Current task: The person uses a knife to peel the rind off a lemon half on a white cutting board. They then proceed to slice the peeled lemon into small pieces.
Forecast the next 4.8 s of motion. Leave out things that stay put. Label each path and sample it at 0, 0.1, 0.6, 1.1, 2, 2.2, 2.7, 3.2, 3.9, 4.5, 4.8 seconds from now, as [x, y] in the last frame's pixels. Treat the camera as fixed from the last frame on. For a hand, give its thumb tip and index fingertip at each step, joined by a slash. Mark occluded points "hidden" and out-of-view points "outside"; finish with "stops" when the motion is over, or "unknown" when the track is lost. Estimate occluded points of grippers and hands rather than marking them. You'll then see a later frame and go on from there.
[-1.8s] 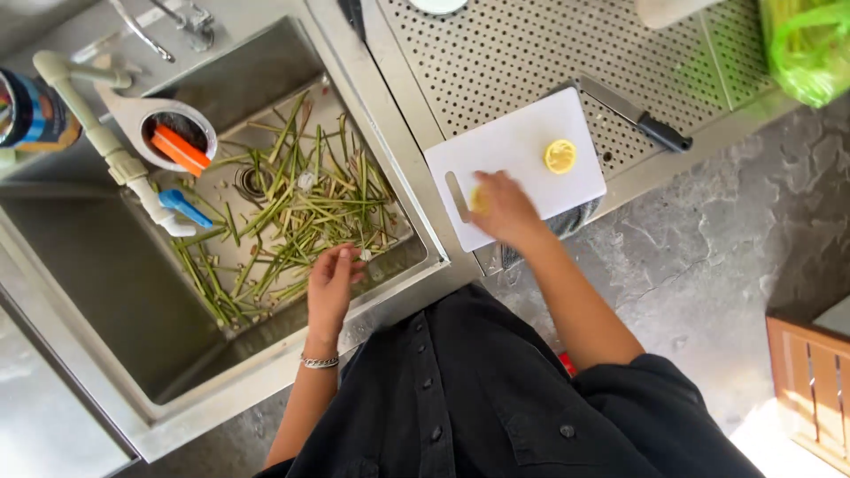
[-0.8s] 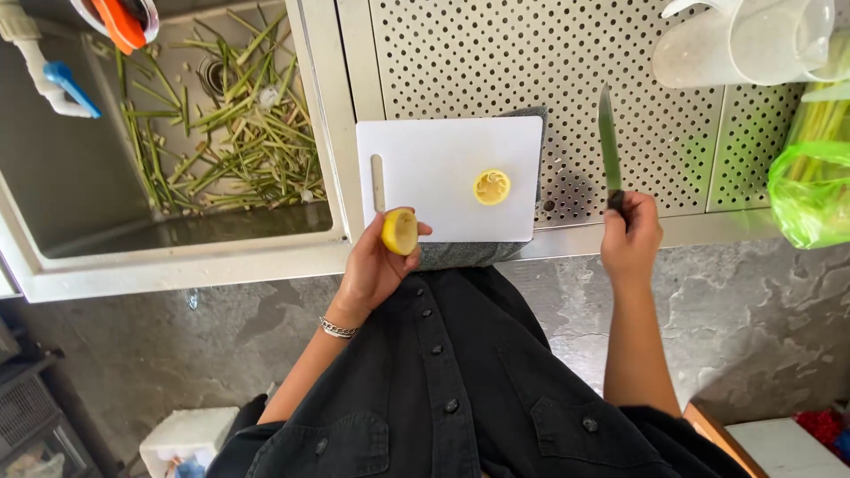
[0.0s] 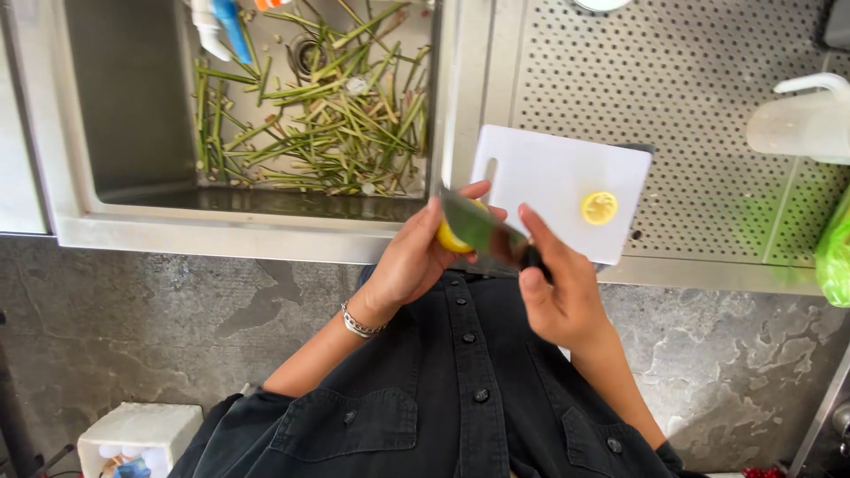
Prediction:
lemon half: [454, 235] [445, 217] [363, 184] [359, 187] [359, 203] [357, 198] [461, 199] [527, 231] [556, 222] [552, 214] [553, 213]
black-handled knife: [491, 235] [423, 241] [309, 204] [320, 207] [324, 230] [326, 225] [433, 177] [572, 223] [564, 222] [551, 218] [549, 220]
left hand: [436, 200]/[482, 188] [415, 200]/[466, 182] [351, 192]/[412, 171] [344, 197]/[397, 181] [358, 224]/[387, 196] [355, 217]/[387, 191] [445, 198]/[471, 194] [522, 224]/[526, 215] [542, 237]/[536, 220] [541, 225]/[531, 217] [544, 226]/[529, 218]
right hand: [529, 268]/[530, 214] [486, 274]/[487, 216] [411, 271]/[416, 211] [410, 267]/[411, 210] [398, 280]/[412, 217] [397, 275]/[414, 211] [466, 255]/[480, 213] [551, 309]/[562, 291] [543, 278]/[549, 261] [536, 270]/[538, 252] [534, 270]/[537, 253]

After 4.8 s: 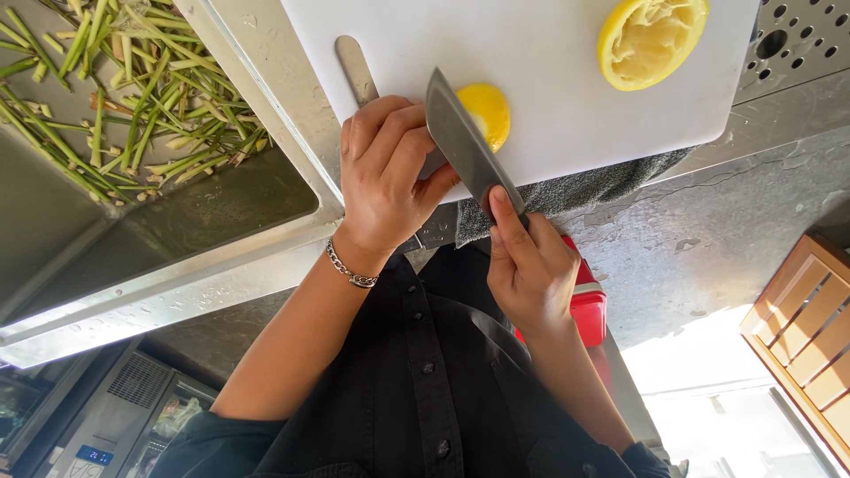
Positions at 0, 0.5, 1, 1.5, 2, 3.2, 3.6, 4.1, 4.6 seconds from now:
black-handled knife: [471, 153] [470, 150] [470, 149] [471, 142] [474, 142] [488, 138] [493, 135] [493, 131] [496, 128]
left hand: [480, 149]/[440, 147] [482, 153]/[438, 152] [480, 154]/[440, 151] [481, 152]/[441, 149] [482, 152]/[444, 141] [485, 158]/[451, 123] [489, 160]/[456, 116] stops
right hand: [502, 231]/[495, 196] [502, 228]/[495, 194] [503, 226]/[497, 193] [500, 219]/[497, 185] [500, 216]/[498, 182] [515, 213]/[512, 172] [518, 216]/[518, 174] stops

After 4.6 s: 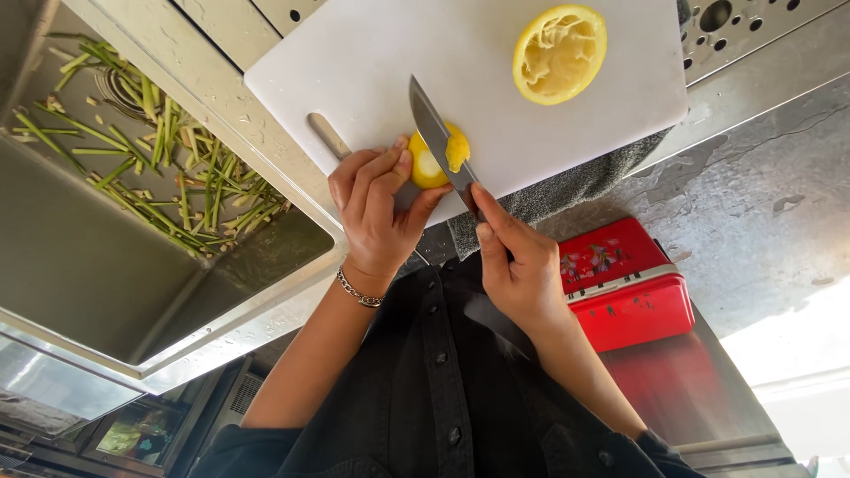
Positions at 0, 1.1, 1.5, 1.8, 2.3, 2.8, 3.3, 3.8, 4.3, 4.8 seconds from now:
lemon half: [434, 155] [435, 151] [419, 146] [418, 148] [439, 146] [440, 145] [440, 143] [439, 141] stops
black-handled knife: [448, 154] [466, 151] [509, 176] [468, 186] [447, 189] [445, 190] [446, 186] [437, 173] [439, 166] [443, 159]
lemon peel piece: hidden [466, 148] [516, 122] stops
left hand: [448, 182]/[408, 151] [449, 179]/[407, 149] [441, 175]/[388, 160] [430, 186]/[410, 148] [440, 176]/[420, 167] [438, 173]/[423, 169] [433, 171]/[420, 174] [426, 173]/[418, 182] [427, 175]/[420, 175] [432, 175]/[423, 167]
right hand: [487, 223]/[477, 186] [507, 225]/[493, 190] [532, 238]/[506, 207] [507, 262]/[494, 224] [487, 250]/[475, 220] [485, 248]/[473, 221] [483, 237]/[472, 211] [477, 226]/[466, 200] [483, 221]/[469, 192] [489, 221]/[477, 191]

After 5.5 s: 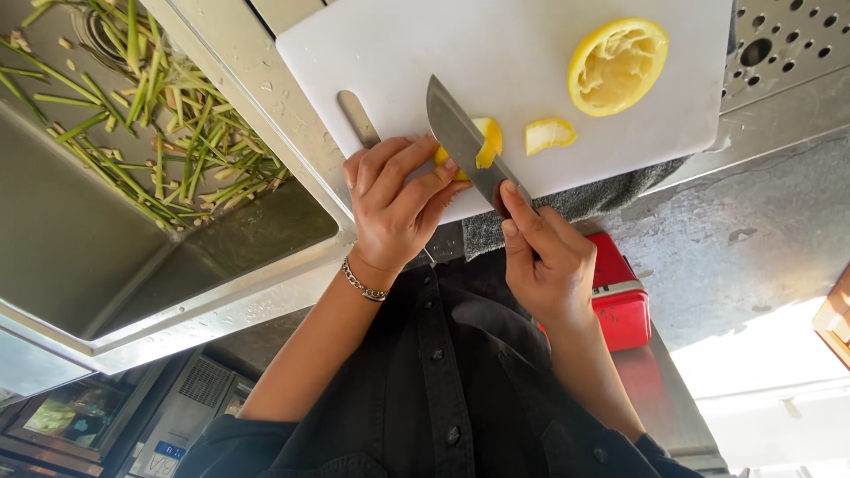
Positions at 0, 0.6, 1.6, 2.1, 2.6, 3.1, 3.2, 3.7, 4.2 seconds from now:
black-handled knife: [473, 150] [471, 145] [484, 140] [500, 140] [513, 177] [466, 188] [465, 183] [464, 179] [462, 171]
lemon peel piece: hidden hidden [494, 143] [512, 155] [541, 140] stops
left hand: [464, 179]/[457, 167] [465, 181]/[459, 167] [466, 180]/[459, 166] [466, 178]/[458, 163] [473, 185]/[469, 154] [465, 183]/[449, 163] [460, 175]/[450, 165] [455, 174]/[448, 171] [453, 176]/[450, 173]
right hand: [514, 222]/[505, 186] [518, 213]/[505, 176] [536, 211]/[521, 173] [551, 214]/[532, 180] [535, 252]/[524, 214] [508, 253]/[503, 216] [506, 249]/[500, 214] [513, 238]/[502, 203] [512, 232]/[505, 195]

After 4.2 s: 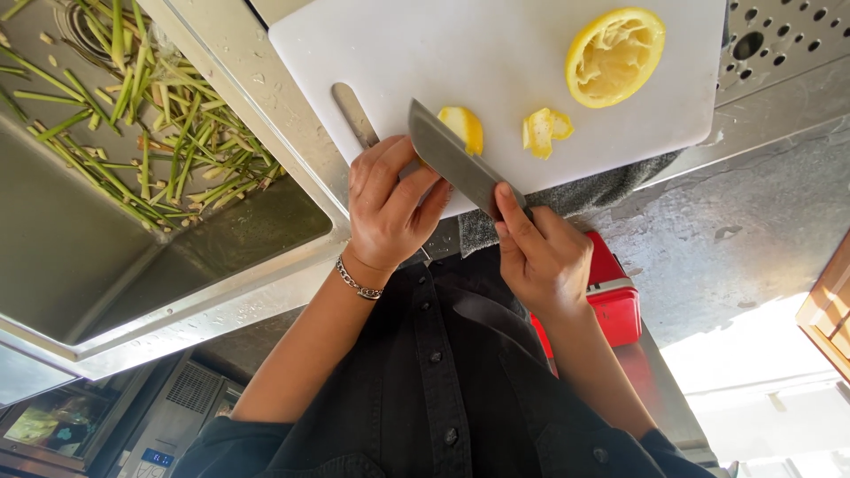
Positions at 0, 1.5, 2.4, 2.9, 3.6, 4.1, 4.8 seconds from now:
lemon half: [460, 130] [449, 139] [447, 146] [438, 139] [439, 136] [441, 132] [441, 129]
black-handled knife: [460, 165] [461, 136] [458, 120] [506, 168] [453, 186] [444, 170] [438, 159]
lemon peel piece: hidden hidden [476, 130] [521, 84] stops
left hand: [451, 169]/[447, 166] [454, 171]/[451, 155] [454, 177]/[450, 161] [449, 171]/[433, 153] [447, 167]/[431, 161] [447, 169]/[429, 171] [442, 163]/[425, 178]
right hand: [510, 226]/[503, 189] [512, 200]/[497, 158] [522, 188]/[499, 146] [542, 238]/[525, 201] [499, 242]/[488, 208] [495, 234]/[485, 196] [487, 216]/[480, 180]

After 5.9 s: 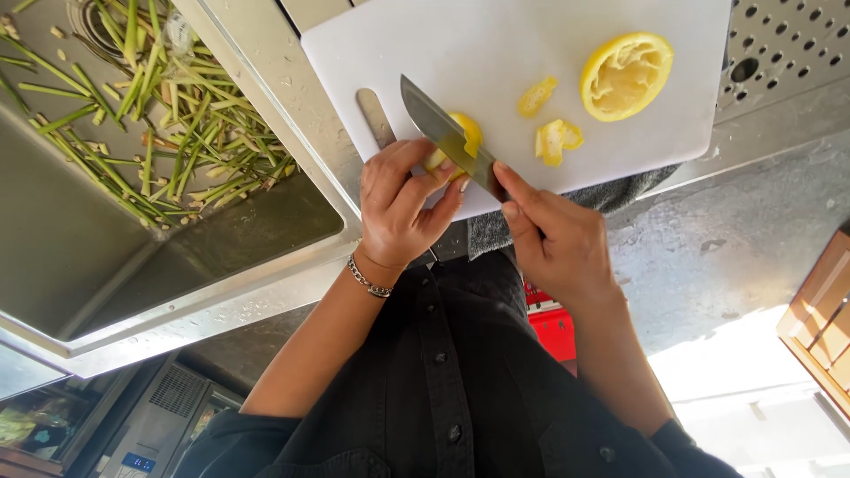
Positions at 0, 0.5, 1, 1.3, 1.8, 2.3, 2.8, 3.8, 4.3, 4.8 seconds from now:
lemon half: [456, 142] [454, 142] [453, 142] [454, 144] [458, 145] [456, 148] [455, 146] [459, 143] [452, 152] [452, 159]
black-handled knife: [456, 143] [453, 126] [490, 148] [534, 185] [499, 192] [480, 196] [478, 188] [448, 152] [458, 152] [455, 145]
lemon peel piece: hidden hidden [477, 132] [515, 102] [524, 83] stops
right hand: [515, 204]/[499, 167] [518, 184]/[493, 150] [547, 208]/[523, 177] [563, 240]/[538, 214] [524, 259]/[513, 227] [518, 251]/[510, 218] [522, 241]/[511, 209] [510, 211]/[498, 176] [512, 208]/[495, 175] [512, 201]/[494, 166]

